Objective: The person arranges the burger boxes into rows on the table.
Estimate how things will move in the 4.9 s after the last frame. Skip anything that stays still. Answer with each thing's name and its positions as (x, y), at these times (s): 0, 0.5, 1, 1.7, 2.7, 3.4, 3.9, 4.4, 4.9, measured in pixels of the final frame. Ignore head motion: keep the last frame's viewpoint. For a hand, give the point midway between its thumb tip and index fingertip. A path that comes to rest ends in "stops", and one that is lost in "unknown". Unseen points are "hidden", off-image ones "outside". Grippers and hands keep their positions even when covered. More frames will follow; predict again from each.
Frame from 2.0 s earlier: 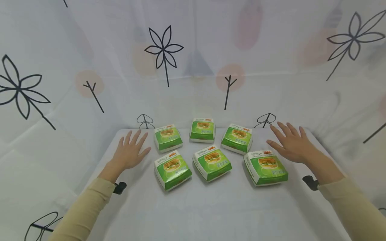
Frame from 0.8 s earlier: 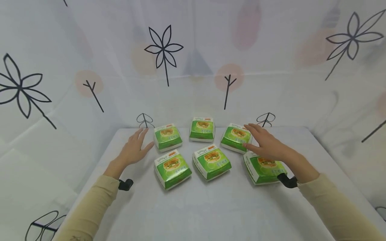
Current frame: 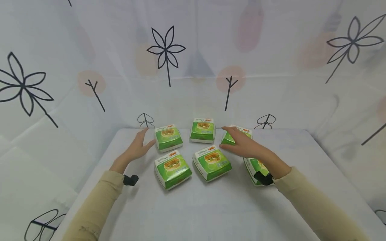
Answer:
left hand: (156, 134) (157, 132) (158, 131) (159, 129) (162, 128) (161, 134) (159, 131) (161, 132) (162, 137)
right hand: (227, 136) (214, 134) (203, 132) (192, 130) (184, 137) (187, 137) (187, 137) (185, 138) (184, 138)

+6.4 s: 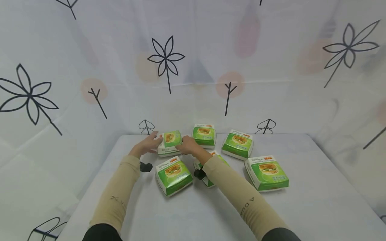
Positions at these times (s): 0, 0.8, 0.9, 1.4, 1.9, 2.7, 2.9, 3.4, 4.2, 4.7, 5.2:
left hand: (165, 135) (165, 138) (165, 137) (167, 141) (166, 141) (169, 145) (168, 141) (169, 139) (159, 135) (156, 145) (161, 155)
right hand: (184, 143) (189, 140) (189, 141) (185, 147) (187, 148) (186, 148) (186, 145) (187, 140) (186, 136) (188, 142) (188, 155)

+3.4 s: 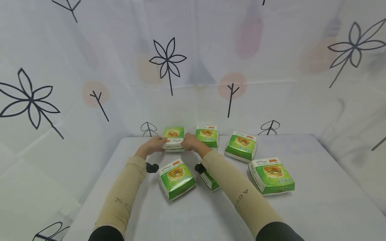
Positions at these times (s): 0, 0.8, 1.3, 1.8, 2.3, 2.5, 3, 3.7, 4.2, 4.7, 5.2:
left hand: (171, 141) (162, 137) (158, 148) (163, 157) (171, 165) (173, 168) (171, 173) (173, 168) (171, 172) (175, 164) (173, 172)
right hand: (190, 142) (188, 138) (191, 144) (191, 158) (193, 172) (193, 174) (191, 169) (188, 176) (186, 171) (189, 182) (191, 179)

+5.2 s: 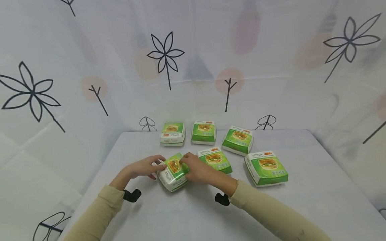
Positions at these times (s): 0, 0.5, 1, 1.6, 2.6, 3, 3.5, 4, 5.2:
green and white burger box: (174, 171) (174, 171) (174, 171) (174, 172) (173, 171) (167, 162) (164, 162) (165, 162) (161, 160)
left hand: (171, 165) (171, 160) (172, 166) (170, 165) (168, 166) (162, 157) (160, 157) (155, 147) (189, 131)
right hand: (188, 171) (191, 168) (189, 166) (191, 175) (189, 173) (181, 163) (179, 163) (183, 161) (219, 139)

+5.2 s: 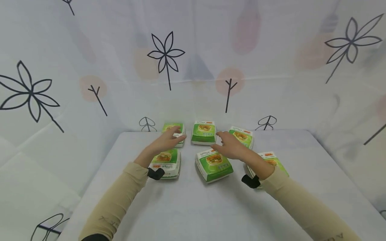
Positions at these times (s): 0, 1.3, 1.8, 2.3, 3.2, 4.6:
left hand: (189, 132) (200, 133) (202, 135) (200, 133) (204, 136) (201, 132)
right hand: (220, 140) (218, 121) (216, 124) (219, 130) (217, 132) (216, 129)

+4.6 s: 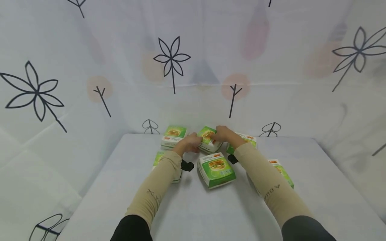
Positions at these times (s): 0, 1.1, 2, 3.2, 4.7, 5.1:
left hand: (204, 137) (205, 140) (203, 136) (213, 154) (217, 156) (214, 162)
right hand: (219, 133) (221, 139) (219, 138) (234, 167) (235, 170) (232, 163)

